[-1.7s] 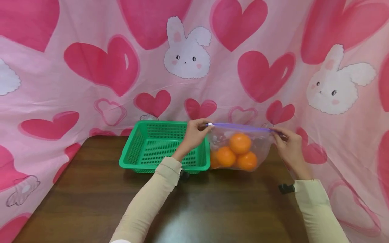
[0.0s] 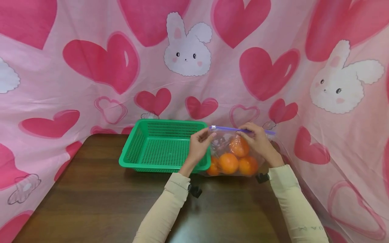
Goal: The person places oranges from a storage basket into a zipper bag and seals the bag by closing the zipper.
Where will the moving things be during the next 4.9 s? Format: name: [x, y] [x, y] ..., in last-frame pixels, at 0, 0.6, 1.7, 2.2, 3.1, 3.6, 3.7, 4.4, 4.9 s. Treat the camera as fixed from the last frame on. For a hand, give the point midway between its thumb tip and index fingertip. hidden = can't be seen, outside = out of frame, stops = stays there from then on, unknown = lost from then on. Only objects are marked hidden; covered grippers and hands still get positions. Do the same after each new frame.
right hand: [239, 133] [243, 131] [260, 133] [260, 132] [230, 136] [222, 135] [219, 135] stops

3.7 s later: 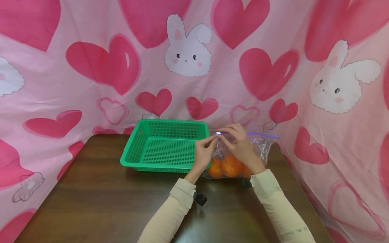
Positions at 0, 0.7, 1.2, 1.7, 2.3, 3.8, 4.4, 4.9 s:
right hand: [219, 134] [218, 134] [218, 135] [220, 134] [223, 133] [228, 136] [228, 135] [231, 135]

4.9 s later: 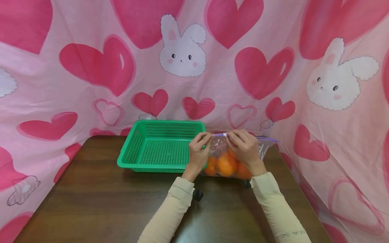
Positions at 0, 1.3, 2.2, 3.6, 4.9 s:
left hand: [215, 137] [214, 135] [225, 134] [225, 138] [228, 137]
right hand: [227, 135] [233, 135] [234, 135] [238, 137] [243, 138]

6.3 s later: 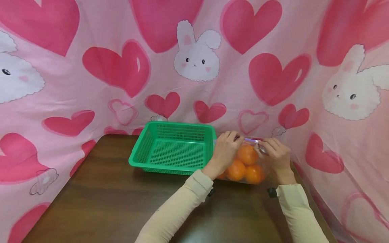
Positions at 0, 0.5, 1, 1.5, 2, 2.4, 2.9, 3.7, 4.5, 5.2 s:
left hand: [243, 139] [242, 139] [241, 138] [241, 139] [242, 141] [240, 140] [254, 142] [254, 142] [256, 145] [224, 155]
right hand: [260, 144] [264, 144] [263, 144] [263, 145] [268, 147] [269, 147] [267, 146] [273, 147] [284, 151] [287, 155]

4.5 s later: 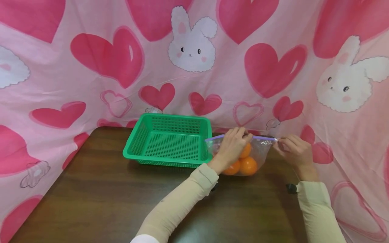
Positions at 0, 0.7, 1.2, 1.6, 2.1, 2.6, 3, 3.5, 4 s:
clear zipper bag of oranges: [240, 155] [240, 158] [242, 160] [244, 167] [241, 161] [238, 159] [239, 158] [236, 159] [235, 158]
left hand: [251, 137] [219, 147] [217, 141] [217, 146] [214, 136] [208, 130] [198, 133] [180, 134] [170, 136]
right hand: [279, 143] [281, 147] [284, 146] [281, 146] [273, 140] [267, 135] [265, 137] [262, 138] [254, 137]

